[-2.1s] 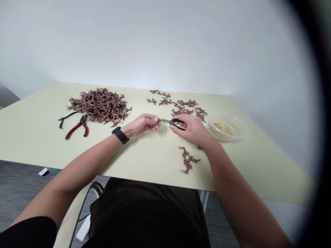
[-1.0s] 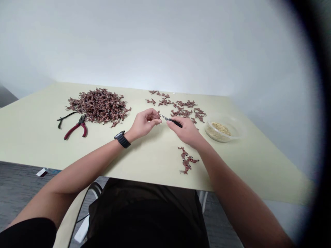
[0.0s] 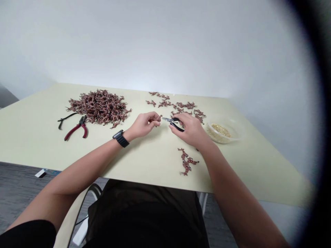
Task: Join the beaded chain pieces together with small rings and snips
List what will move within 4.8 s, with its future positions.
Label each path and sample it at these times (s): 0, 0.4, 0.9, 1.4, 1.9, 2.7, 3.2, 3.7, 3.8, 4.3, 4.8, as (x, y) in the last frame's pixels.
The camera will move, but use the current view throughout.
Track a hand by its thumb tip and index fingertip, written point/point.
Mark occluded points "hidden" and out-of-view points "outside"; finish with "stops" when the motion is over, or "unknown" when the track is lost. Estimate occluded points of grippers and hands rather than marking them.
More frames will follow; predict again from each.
right hand: (172, 126)/(172, 120) (172, 126)/(171, 120) (170, 126)/(171, 123) (169, 125)/(173, 132) (171, 124)/(174, 123) (173, 127)/(174, 124) (172, 127)/(173, 127) (172, 124)/(174, 129) (171, 125)/(173, 126) (170, 127)/(170, 121) (167, 126)/(170, 124)

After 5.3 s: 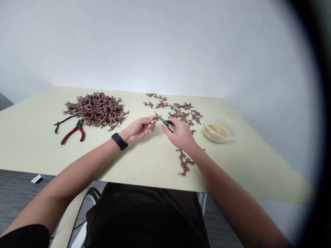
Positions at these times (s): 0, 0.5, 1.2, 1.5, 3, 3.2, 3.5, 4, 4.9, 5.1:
black-handled pliers: (168, 124) (165, 121) (171, 122) (171, 122) (165, 132) (167, 135) stops
red beaded chain piece: hidden hidden hidden hidden hidden hidden hidden (153, 98) (155, 127) (154, 127)
left hand: (155, 119)/(155, 119) (159, 118)/(161, 113) (157, 118)/(162, 119) (158, 117)/(163, 116) (104, 98)/(96, 97) (125, 96)/(123, 93) (154, 103)/(149, 100) (155, 100)/(155, 99) (168, 128)/(166, 127) (166, 128)/(165, 127)
right hand: (164, 125)/(167, 126) (167, 121)/(167, 128) (169, 125)/(170, 121) (167, 125)/(169, 124) (158, 134)/(161, 124) (195, 109)/(191, 111) (210, 130)/(209, 129) (208, 126)/(211, 126) (165, 125)/(168, 124) (164, 126)/(166, 128)

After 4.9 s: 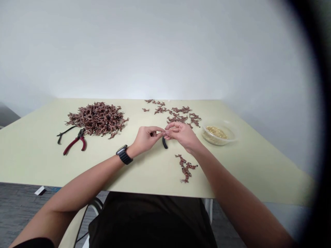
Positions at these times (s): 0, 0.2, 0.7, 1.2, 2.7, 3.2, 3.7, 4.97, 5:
red beaded chain piece: (154, 133) (153, 133) (154, 131) (159, 134) stops
left hand: (166, 134)/(165, 132) (165, 133)/(164, 133) (164, 133)/(163, 129) (161, 130)/(166, 131) (163, 135)/(162, 140) stops
right hand: (163, 131)/(166, 130) (163, 132)/(164, 133) (165, 131)/(166, 135) (165, 129)/(167, 132) (163, 132)/(164, 135) (163, 132)/(163, 135) (162, 131)/(166, 133) (162, 132)/(162, 132) (163, 131)/(162, 132)

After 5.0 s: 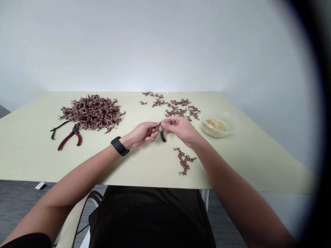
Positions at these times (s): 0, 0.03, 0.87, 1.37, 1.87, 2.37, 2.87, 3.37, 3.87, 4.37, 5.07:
left hand: (160, 123)/(160, 131) (160, 123)/(160, 131) (160, 125)/(162, 123) (164, 127)/(162, 125) (161, 126)/(161, 127) (162, 126)/(164, 124) (162, 128)/(165, 126) (161, 127)/(161, 129) (160, 128)/(162, 130) (160, 127)/(161, 130) (162, 123)/(164, 126)
right hand: (160, 125)/(160, 125) (161, 124)/(160, 125) (212, 109)/(211, 110) (211, 121)/(212, 120) unknown

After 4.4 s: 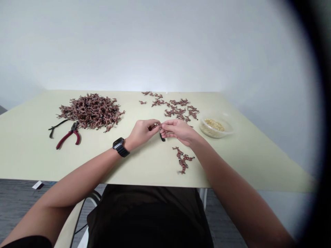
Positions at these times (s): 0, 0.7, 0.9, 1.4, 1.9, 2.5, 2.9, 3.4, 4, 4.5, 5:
left hand: (160, 126)/(161, 129) (162, 123)/(164, 125) (163, 124)/(163, 131) (162, 125)/(164, 132) (159, 128)/(160, 131) (161, 130)/(162, 134) (161, 128)/(159, 133) (162, 129)/(159, 137) (161, 130)/(164, 131) (161, 129)/(159, 135) (160, 131)/(159, 135)
right hand: (160, 126)/(161, 129) (165, 120)/(166, 121) (164, 122)/(164, 123) (163, 124)/(163, 125) (162, 123)/(162, 125) (163, 125)/(163, 127) (160, 124)/(162, 126) (163, 126)/(164, 131) (163, 126)/(165, 130) (163, 127)/(164, 133) (163, 129)/(167, 134)

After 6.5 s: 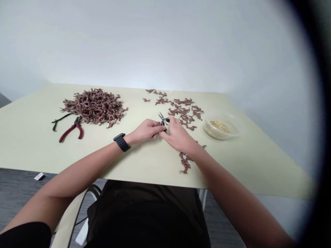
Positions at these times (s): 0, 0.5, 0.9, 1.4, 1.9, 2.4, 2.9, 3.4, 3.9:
black-handled pliers: (164, 121) (165, 121) (172, 120) (169, 123) (169, 122) (164, 118) (170, 120) stops
red beaded chain piece: (159, 124) (158, 122) (157, 118) (157, 119) (157, 119) (158, 113) (157, 115) stops
left hand: (167, 128)/(156, 136) (166, 123)/(158, 136) (161, 121)/(162, 124) (159, 123)/(154, 126) (160, 120)/(159, 126) (160, 119)/(161, 109) (158, 117)/(158, 121) stops
right hand: (162, 131)/(166, 119) (164, 125)/(164, 125) (168, 119)/(171, 123) (166, 124)/(168, 122) (166, 123)/(168, 121) (166, 117)/(165, 126) (168, 121)/(168, 117) stops

